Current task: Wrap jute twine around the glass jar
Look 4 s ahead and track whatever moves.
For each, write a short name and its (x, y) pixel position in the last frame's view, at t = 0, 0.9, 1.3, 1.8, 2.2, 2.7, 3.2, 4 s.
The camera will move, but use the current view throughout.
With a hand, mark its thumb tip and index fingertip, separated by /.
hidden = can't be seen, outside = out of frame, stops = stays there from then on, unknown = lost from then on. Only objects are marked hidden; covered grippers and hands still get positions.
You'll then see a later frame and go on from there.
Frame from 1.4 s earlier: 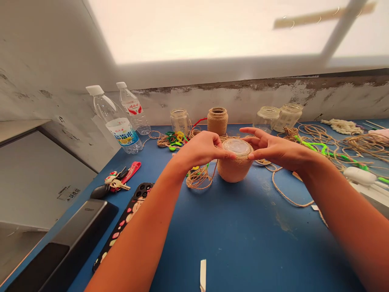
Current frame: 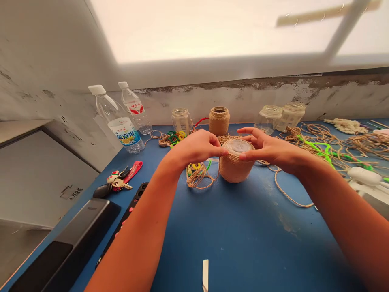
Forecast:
length of jute twine: (201, 178) (202, 180) (202, 180) (198, 181) (198, 182) (199, 185) stops
left hand: (228, 154)/(217, 157) (234, 162)/(216, 165) (235, 164)/(213, 162) (229, 156)/(210, 155) (230, 158)/(211, 156) (233, 162)/(213, 161) (233, 163)/(218, 168) (230, 160)/(213, 162)
right hand: (237, 156)/(234, 133) (247, 157)/(234, 136) (235, 160)/(230, 135) (235, 158)/(230, 135) (236, 160)/(233, 133) (245, 160)/(232, 138) (237, 156)/(231, 136) (235, 161)/(230, 140)

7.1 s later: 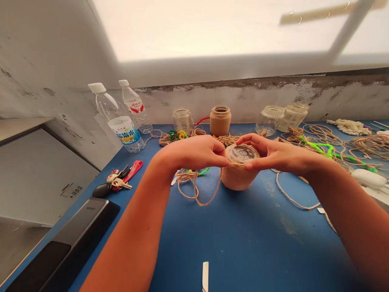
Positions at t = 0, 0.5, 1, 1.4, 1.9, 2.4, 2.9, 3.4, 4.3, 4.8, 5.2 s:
left hand: (228, 166)/(215, 168) (230, 173)/(221, 178) (231, 176)/(225, 180) (233, 174)/(223, 179) (234, 165)/(217, 166) (236, 169)/(220, 169) (239, 171)/(220, 172) (229, 163)/(213, 163) (235, 164)/(215, 164) (237, 165)/(216, 167) (230, 161)/(211, 162)
right hand: (245, 166)/(234, 147) (252, 167)/(237, 143) (255, 164)/(237, 135) (249, 166)/(234, 140) (247, 166)/(234, 141) (252, 166)/(236, 140) (246, 165)/(234, 143) (242, 165)/(234, 141) (247, 166)/(234, 137) (243, 162)/(234, 136) (239, 165)/(234, 138)

